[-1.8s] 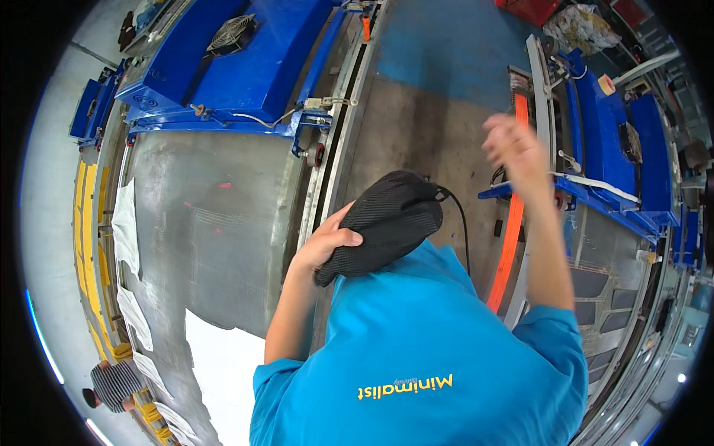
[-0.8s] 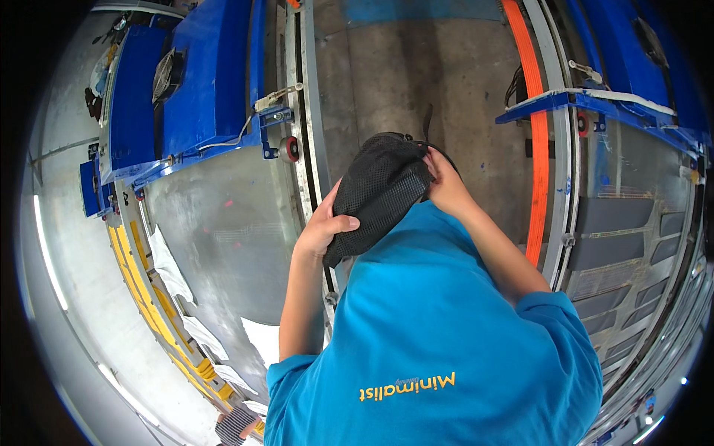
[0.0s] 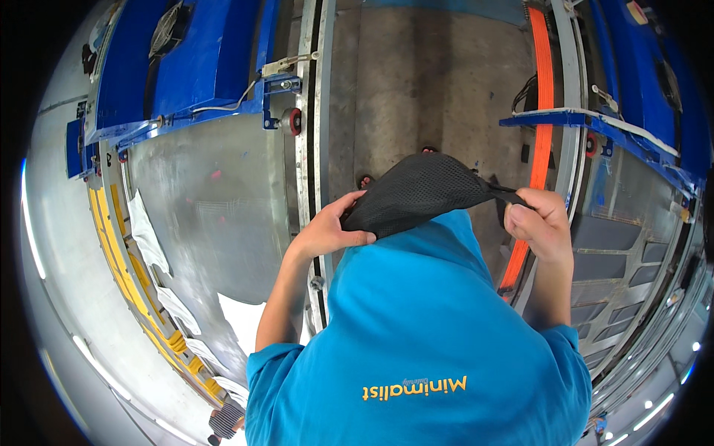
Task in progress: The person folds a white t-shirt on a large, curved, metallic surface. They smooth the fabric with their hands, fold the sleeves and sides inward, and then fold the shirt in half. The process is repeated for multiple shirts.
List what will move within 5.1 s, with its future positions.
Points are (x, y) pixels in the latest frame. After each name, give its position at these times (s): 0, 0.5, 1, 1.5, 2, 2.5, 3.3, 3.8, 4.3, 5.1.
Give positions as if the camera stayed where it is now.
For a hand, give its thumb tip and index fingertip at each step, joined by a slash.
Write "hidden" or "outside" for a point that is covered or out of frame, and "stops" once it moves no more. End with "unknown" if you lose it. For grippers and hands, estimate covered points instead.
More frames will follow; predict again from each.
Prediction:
black waist pouch: (422, 192) (438, 148) (425, 187) (433, 173) (453, 153) (452, 166) (459, 170) (472, 193) (470, 196) hidden
left hand: (373, 238)/(368, 194) (340, 185)/(333, 186) (364, 191)/(367, 189) (356, 179)/(362, 174) (431, 201)/(457, 177) (460, 202)/(449, 193) (471, 241)/(472, 228) (466, 220)/(467, 207) (469, 208)/(469, 196) (379, 301)/(383, 304)
right hand: (512, 208)/(510, 225) (536, 157)/(533, 172) (492, 225)/(493, 230) (496, 221)/(492, 223) (456, 196)/(456, 209) (455, 206)/(457, 201) (464, 213)/(458, 180) (473, 173)/(462, 176) (475, 187)/(472, 185) (514, 230)/(513, 242)

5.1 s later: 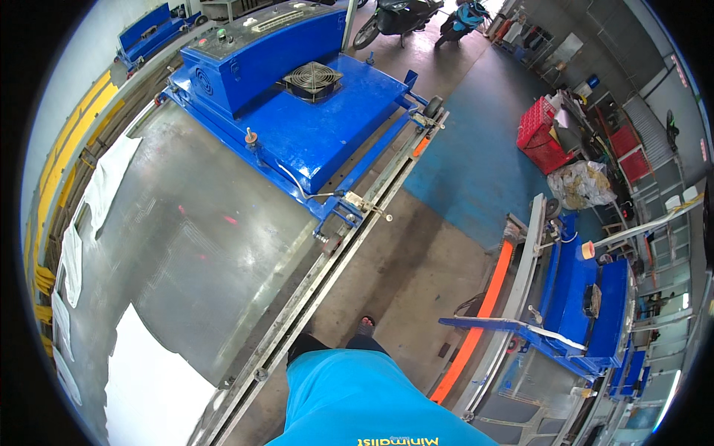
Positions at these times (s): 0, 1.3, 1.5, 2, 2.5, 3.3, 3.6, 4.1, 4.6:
black waist pouch: hidden hidden hidden (429, 373) (432, 345) (359, 339) (354, 340) (336, 335) (309, 354)
left hand: (295, 417)/(295, 421) (288, 376)/(289, 379) (286, 386)/(287, 388) (278, 405)/(280, 406) (284, 384)/(287, 380) (278, 397)/(283, 394) (279, 395)/(284, 393) (283, 392)/(285, 389) (279, 389)/(283, 380)
right hand: (437, 398)/(434, 406) (436, 379)/(426, 390) (438, 379)/(428, 390) (444, 372)/(438, 385) (449, 337)/(429, 350) (368, 331)/(362, 330) (360, 328)/(353, 324) (333, 341)/(331, 331) (310, 352)/(309, 345)

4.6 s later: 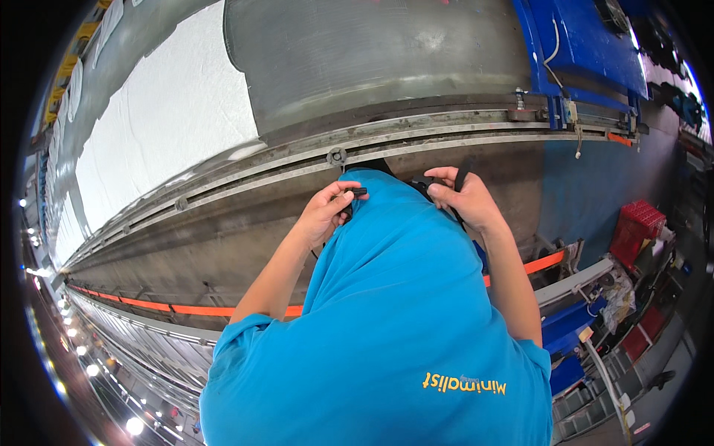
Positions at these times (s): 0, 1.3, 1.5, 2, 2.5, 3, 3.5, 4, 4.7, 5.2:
black waist pouch: (422, 185) (379, 207) hidden hidden hidden hidden hidden hidden hidden hidden
left hand: (350, 192)/(357, 184) (367, 191)/(370, 185) (343, 185)/(346, 186) (368, 201)/(356, 197) (451, 200)/(441, 199) (508, 199)/(500, 199) (584, 196)/(581, 185) (573, 156)/(566, 150) (623, 162)/(618, 160) (656, 136)/(648, 132)
right hand: (431, 187)/(428, 177) (392, 203)/(387, 180) (450, 213)/(449, 192) (464, 267)/(458, 265) (503, 251)/(500, 240) (538, 263)/(537, 257) (565, 262)/(565, 256) (604, 229)/(603, 225) (638, 197)/(634, 193) (616, 198)/(611, 202)

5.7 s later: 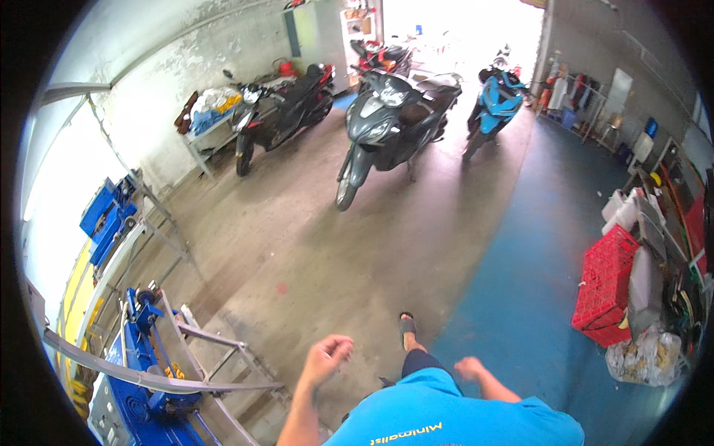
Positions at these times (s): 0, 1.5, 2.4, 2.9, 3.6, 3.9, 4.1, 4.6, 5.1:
left hand: (337, 352)/(340, 348) (188, 106)/(220, 73) (181, 140)/(212, 131) (224, 148)/(253, 138) (214, 178)/(207, 184) (176, 203)/(164, 209) (145, 215)/(142, 217) (125, 232)/(128, 225) (141, 250)/(144, 250)
right hand: (444, 377)/(446, 375) (389, 298)/(393, 303) (411, 314)/(414, 320) (410, 311)/(414, 316) (391, 269)/(397, 273) (346, 260)/(350, 265) (321, 260)/(325, 265) (298, 255)/(303, 257) (230, 226)/(234, 229)

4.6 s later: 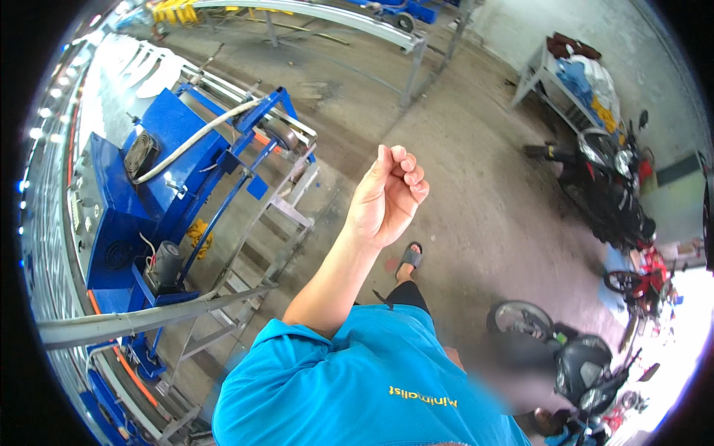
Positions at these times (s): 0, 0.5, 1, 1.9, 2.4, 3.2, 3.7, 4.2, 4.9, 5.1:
left hand: (375, 150)/(394, 162) (381, 138)/(384, 146) (340, 98)/(349, 102) (286, 84)/(282, 90) (265, 114)/(268, 117) (220, 91)/(224, 92) (226, 113)/(229, 114) (231, 111)/(236, 112) (231, 92)/(234, 95) (230, 89)/(236, 92)
right hand: (437, 348)/(434, 351) (476, 224)/(473, 228) (440, 182)/(441, 187) (350, 63)/(350, 68) (310, 52)/(311, 57) (242, 44)/(245, 48) (213, 40)/(216, 44) (224, 40)/(226, 43) stops

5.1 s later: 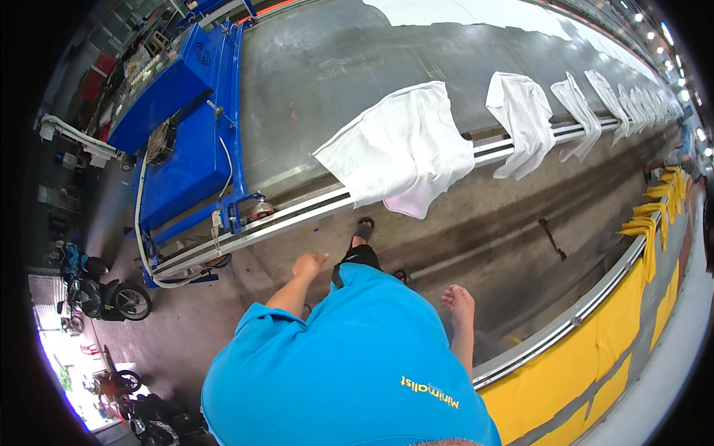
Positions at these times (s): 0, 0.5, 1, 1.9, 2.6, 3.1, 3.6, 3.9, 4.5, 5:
white t-shirt fabric: (399, 147) (399, 147) (393, 148) (398, 162) (402, 159) (400, 160) (397, 162) (396, 160) (396, 151) (415, 138)
left hand: (323, 261)/(315, 266) (320, 196)/(324, 201) (343, 185)/(339, 195) (301, 208)/(296, 205) (289, 206)/(283, 205) (305, 211)/(301, 212) (288, 201)/(278, 199) (286, 190)/(275, 185) (339, 190)/(329, 199) (282, 145)/(285, 146)
right hand: (455, 286)/(448, 287) (465, 208)/(459, 212) (471, 133)/(469, 137) (459, 137)/(457, 140) (462, 139)/(461, 142) (460, 141)/(459, 144) (458, 140)/(456, 143) (457, 138)/(455, 142) (445, 136)/(443, 141) (491, 96)/(485, 98)

